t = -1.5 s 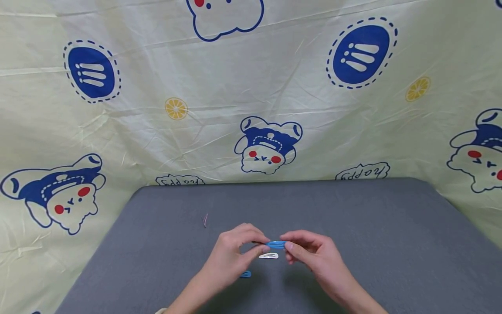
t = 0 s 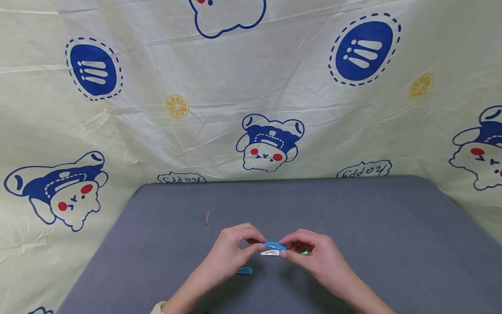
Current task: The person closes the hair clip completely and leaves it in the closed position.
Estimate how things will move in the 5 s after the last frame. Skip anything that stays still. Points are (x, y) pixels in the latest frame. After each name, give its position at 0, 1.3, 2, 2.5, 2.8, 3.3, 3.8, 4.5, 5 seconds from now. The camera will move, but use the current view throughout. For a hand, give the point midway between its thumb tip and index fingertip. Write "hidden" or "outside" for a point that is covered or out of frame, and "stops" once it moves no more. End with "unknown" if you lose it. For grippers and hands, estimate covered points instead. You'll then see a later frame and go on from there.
blue snap hair clip: (275, 246) (273, 262) (273, 267) stops
left hand: (275, 246) (273, 264) (274, 268) (274, 268) (274, 269) (269, 262) (252, 250) (214, 230) (203, 220)
right hand: (287, 247) (286, 263) (285, 267) (284, 267) (285, 268) (285, 261) (277, 248) (256, 233) (242, 221)

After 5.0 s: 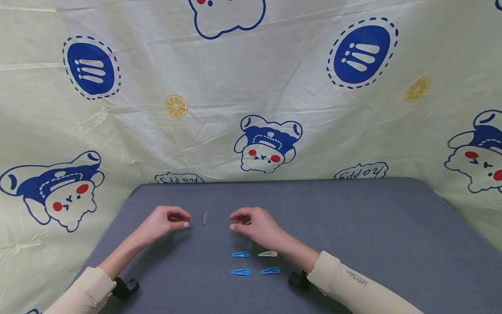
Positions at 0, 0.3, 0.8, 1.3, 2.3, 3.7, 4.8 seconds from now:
pink snap hair clip: (205, 218) (205, 218) (205, 218) (204, 218) (202, 217) (212, 210) (242, 210)
left hand: (200, 220) (198, 215) (197, 215) (199, 216) (198, 216) (207, 209) (232, 212)
right hand: (240, 222) (229, 219) (216, 219) (213, 219) (214, 217) (223, 208) (254, 210)

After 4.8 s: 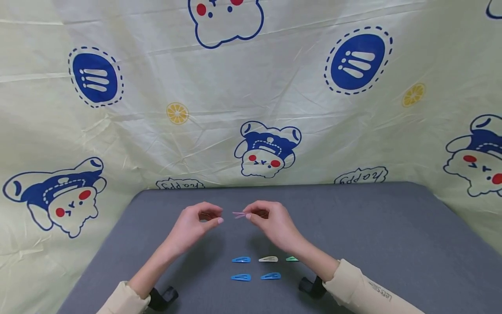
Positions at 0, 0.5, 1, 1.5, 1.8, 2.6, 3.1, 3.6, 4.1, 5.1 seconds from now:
pink snap hair clip: (242, 215) (253, 218) (264, 226) (269, 234) (269, 236) (265, 246) (264, 249) (264, 254) (267, 253) (267, 246)
left hand: (232, 216) (247, 221) (256, 230) (265, 238) (266, 239) (271, 247) (268, 250) (269, 254) (271, 255) (272, 248)
right hand: (254, 214) (266, 218) (277, 225) (283, 233) (283, 236) (278, 243) (276, 245) (278, 252) (280, 252) (280, 244)

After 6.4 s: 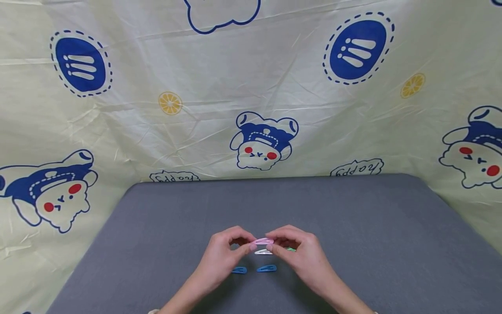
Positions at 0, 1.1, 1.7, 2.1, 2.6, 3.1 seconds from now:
pink snap hair clip: (264, 242) (281, 250) (289, 257) (292, 258) (293, 261) (294, 262)
left hand: (266, 243) (281, 250) (289, 259) (293, 261) stops
right hand: (274, 240) (292, 248) (300, 255) (304, 258) stops

